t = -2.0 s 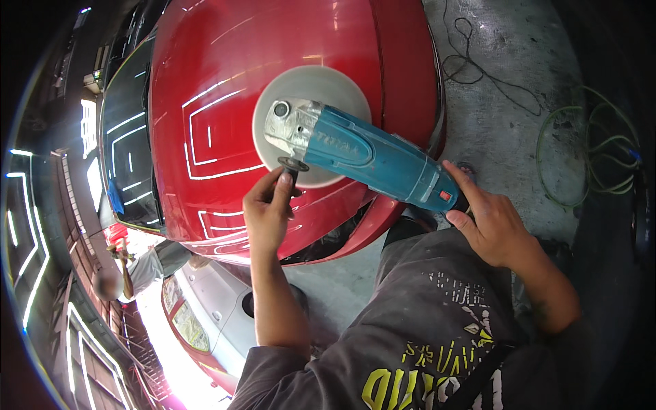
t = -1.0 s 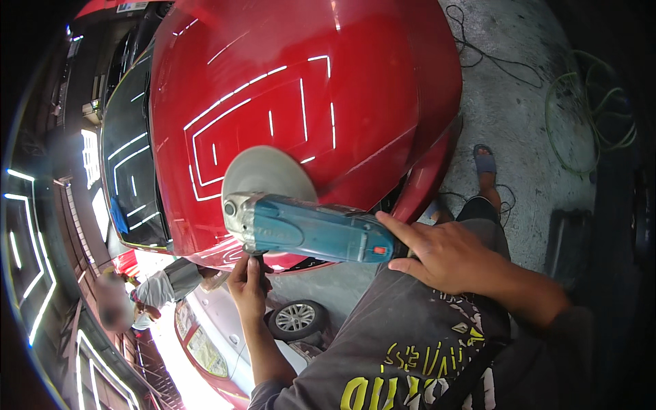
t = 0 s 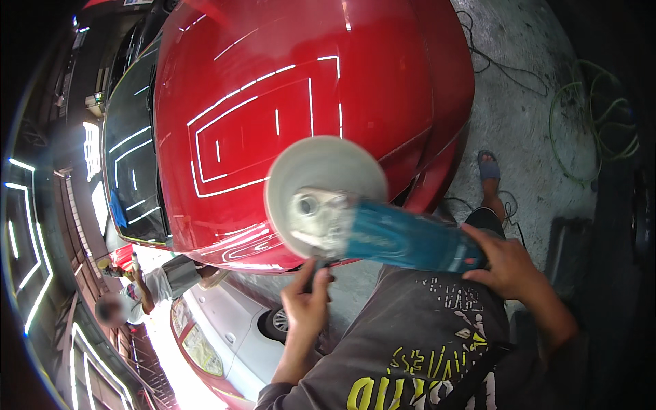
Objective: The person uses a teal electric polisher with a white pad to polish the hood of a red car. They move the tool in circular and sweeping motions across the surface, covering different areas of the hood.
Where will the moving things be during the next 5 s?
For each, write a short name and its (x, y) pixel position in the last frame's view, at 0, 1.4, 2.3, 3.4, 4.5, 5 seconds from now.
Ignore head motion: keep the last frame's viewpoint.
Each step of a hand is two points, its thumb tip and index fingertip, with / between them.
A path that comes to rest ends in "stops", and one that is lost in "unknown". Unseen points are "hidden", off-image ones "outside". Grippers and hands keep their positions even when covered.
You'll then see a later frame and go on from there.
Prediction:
teal electric polisher with white pad: (367, 228) (276, 153) (369, 111) (271, 213) (399, 198) (404, 199)
left hand: (325, 270)/(316, 258) (224, 190)/(227, 186) (298, 132)/(290, 126) (235, 252)/(238, 251) (352, 246)/(345, 231) (364, 257)/(354, 237)
right hand: (463, 281)/(466, 221) (387, 230)/(372, 148) (484, 230)/(481, 164) (377, 257)/(351, 205) (473, 265)/(486, 212) (476, 248)/(478, 215)

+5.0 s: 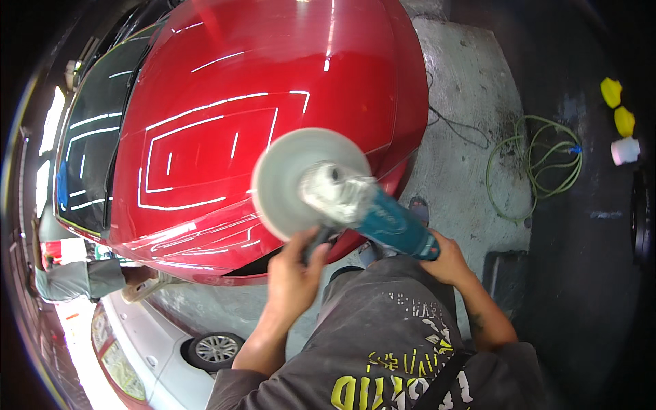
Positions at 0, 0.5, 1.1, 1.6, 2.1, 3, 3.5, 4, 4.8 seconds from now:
teal electric polisher with white pad: (361, 205) (433, 103) (373, 221) (190, 246) (383, 140) (154, 233) (304, 209) (185, 247) (250, 114)
left hand: (323, 248)/(315, 229) (409, 107)/(398, 102) (324, 268)/(317, 246) (158, 257)/(161, 250) (304, 207)/(287, 185) (144, 252)/(177, 215) (291, 262)/(323, 237) (183, 280)/(210, 237) (248, 114)/(295, 116)
right hand: (422, 260)/(423, 231) (480, 180)/(485, 179) (426, 289)/(430, 267) (269, 322)/(253, 257) (404, 271)/(431, 222) (207, 309)/(203, 254) (327, 321)/(360, 294) (235, 325)/(244, 273) (303, 182)/(289, 214)

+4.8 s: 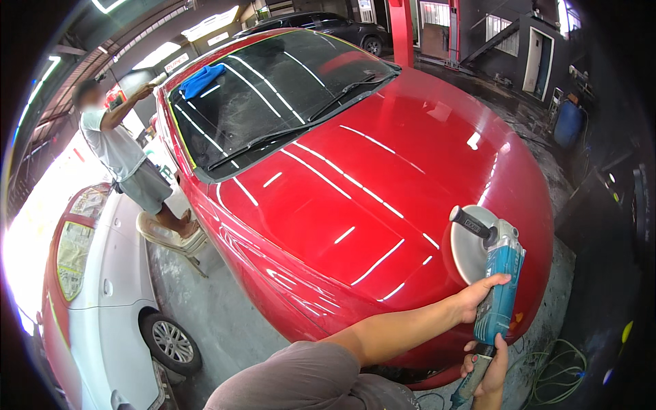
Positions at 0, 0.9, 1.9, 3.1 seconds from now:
teal electric polisher with white pad: (498, 269) (357, 200) (403, 245) outside
left hand: (506, 272)/(510, 289) (339, 197)/(373, 206) (392, 246)/(417, 255) outside
right hand: (502, 333)/(475, 347) (371, 258)/(372, 246) (412, 308)/(409, 299) outside

